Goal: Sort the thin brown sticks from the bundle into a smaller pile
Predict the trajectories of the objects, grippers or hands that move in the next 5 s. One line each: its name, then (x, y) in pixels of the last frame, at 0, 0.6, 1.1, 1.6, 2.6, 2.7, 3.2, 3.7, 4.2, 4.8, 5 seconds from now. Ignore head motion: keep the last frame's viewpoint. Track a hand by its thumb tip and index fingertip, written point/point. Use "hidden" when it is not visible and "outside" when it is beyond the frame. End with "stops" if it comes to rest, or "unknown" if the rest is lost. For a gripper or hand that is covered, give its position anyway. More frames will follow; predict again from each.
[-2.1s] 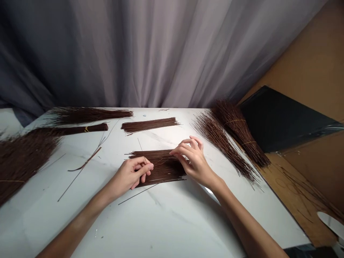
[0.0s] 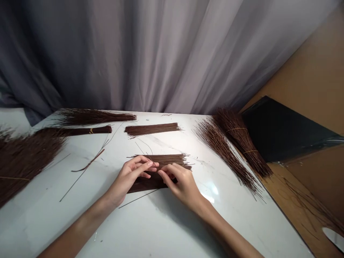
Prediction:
thin brown stick: (152, 162) (153, 162) (221, 142) (229, 145) hidden hidden hidden hidden hidden hidden hidden
left hand: (153, 161)/(153, 165) (153, 160)/(154, 164) (162, 194)/(157, 193) (157, 189)/(153, 193) (147, 162)/(149, 163) (147, 164)/(151, 165) (148, 168)/(152, 172) (148, 170)/(150, 176) (148, 171)/(149, 177) (150, 172)/(150, 179) (146, 164)/(153, 165)
right hand: (161, 173)/(160, 175) (159, 171)/(158, 176) (223, 143)/(221, 146) (232, 148)/(231, 149) (166, 132)/(163, 129) (164, 130)/(161, 128) (166, 129)/(162, 129) (163, 127)/(162, 128) (159, 130)/(156, 131) (157, 122)/(155, 123) (164, 126)/(159, 124)

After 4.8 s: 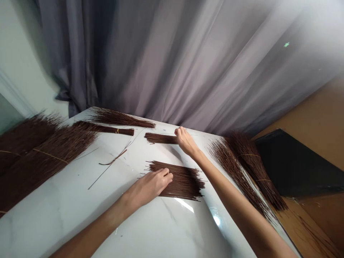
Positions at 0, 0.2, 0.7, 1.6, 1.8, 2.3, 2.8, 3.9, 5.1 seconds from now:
thin brown stick: (170, 131) (180, 132) (173, 162) (170, 165) (170, 166) (185, 196) (185, 192) (181, 189) (181, 187)
left hand: (169, 179)/(168, 186) (168, 171)/(173, 174) (176, 171)/(171, 180) (177, 171)/(173, 177) (177, 169)/(174, 177) (187, 196)/(179, 207) (189, 196)/(183, 207) (186, 181)/(181, 194) (182, 187)/(177, 193)
right hand: (177, 134)/(174, 135) (188, 139)/(183, 137) (184, 179)/(186, 177) (182, 181)/(184, 177) (182, 181)/(184, 178) (188, 180)/(187, 190) (190, 183)/(189, 192) (194, 188)/(191, 194) (196, 186)/(187, 179)

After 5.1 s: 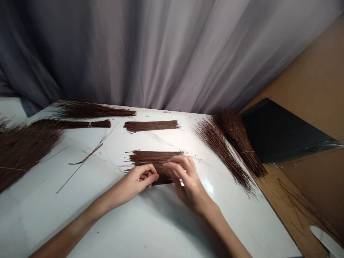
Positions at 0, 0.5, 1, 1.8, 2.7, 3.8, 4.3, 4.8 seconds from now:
thin brown stick: (157, 175) (160, 176) (157, 171) (160, 176) (155, 162) (152, 154) (151, 155) (149, 156)
left hand: (159, 174)/(155, 180) (162, 176)/(155, 184) (158, 171)/(152, 180) (165, 174)/(161, 181) (155, 159)/(156, 166) (146, 151)/(146, 157) (151, 156)/(151, 162) (149, 155)/(149, 161)
right hand: (173, 171)/(162, 166) (177, 166)/(166, 160) (180, 165)/(172, 162) (170, 166)/(169, 171) (162, 174)/(163, 171) (166, 173)/(164, 180) stops

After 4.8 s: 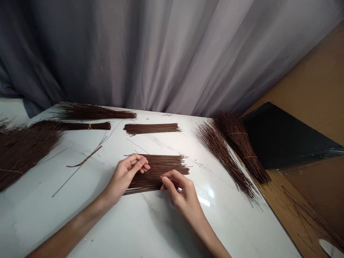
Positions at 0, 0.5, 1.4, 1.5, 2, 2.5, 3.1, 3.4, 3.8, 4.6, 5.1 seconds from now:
thin brown stick: (149, 160) (214, 154) (242, 153) (240, 153) (230, 156) hidden hidden hidden hidden hidden hidden
thin brown stick: hidden hidden hidden hidden hidden hidden hidden (162, 128) (180, 137) (168, 147) (179, 148)
left hand: (149, 158)/(149, 165) (154, 188)/(152, 185) (154, 184)/(153, 189) (153, 182)/(153, 188) (155, 183)/(156, 188) (154, 177)/(155, 181) (150, 178)/(155, 177) (151, 177)/(154, 180) (153, 176)/(156, 179) (156, 176)/(158, 177) (146, 165)/(153, 163)
right hand: (165, 176)/(163, 184) (219, 159)/(215, 159) (249, 160)/(248, 158) (246, 159)/(244, 158) (237, 161)/(235, 157) (165, 134)/(162, 131) (163, 127)/(160, 129) (174, 134)/(170, 135) (195, 152)/(192, 152) (191, 158)/(186, 157) (194, 166)/(193, 163)

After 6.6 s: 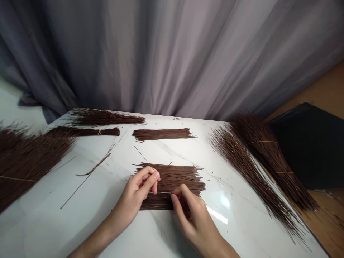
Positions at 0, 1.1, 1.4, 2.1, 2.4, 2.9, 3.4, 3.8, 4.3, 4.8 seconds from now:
thin brown stick: (156, 173) (176, 212) (161, 187) (163, 194) (166, 194) (161, 193) (161, 193) (163, 200) stops
left hand: (159, 172)/(157, 183) (175, 217)/(168, 232) (161, 183)/(156, 194) (164, 190)/(155, 205) (164, 185)/(161, 200) (163, 189)/(159, 204) (164, 189)/(157, 201) (169, 200)/(160, 209) (167, 196)/(158, 206) (168, 194)/(159, 206)
right hand: (172, 198)/(175, 206) (180, 191)/(181, 198) (176, 202)/(178, 209) (177, 208)/(178, 216) (179, 198)/(180, 204) (192, 188)/(184, 191) (190, 187)/(182, 188) (178, 191)/(164, 176) (184, 188)/(175, 184) (187, 186)/(177, 185)

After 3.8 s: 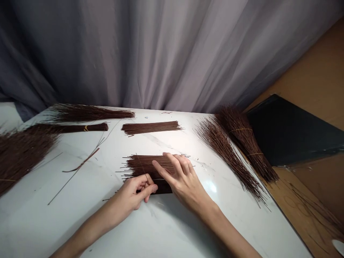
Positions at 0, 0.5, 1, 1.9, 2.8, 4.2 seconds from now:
thin brown stick: (152, 185) (152, 185) (153, 184) (156, 180) (152, 178) (235, 150)
left hand: (158, 185)/(150, 194) (156, 181)/(148, 192) (156, 180)/(149, 191) (153, 181)/(149, 192) (148, 170)/(149, 173) (151, 195)/(151, 185)
right hand: (166, 176)/(152, 164) (172, 174)/(164, 171) (175, 173)/(166, 172) (178, 167)/(172, 171) (154, 189)/(152, 194) (239, 151)/(238, 155)

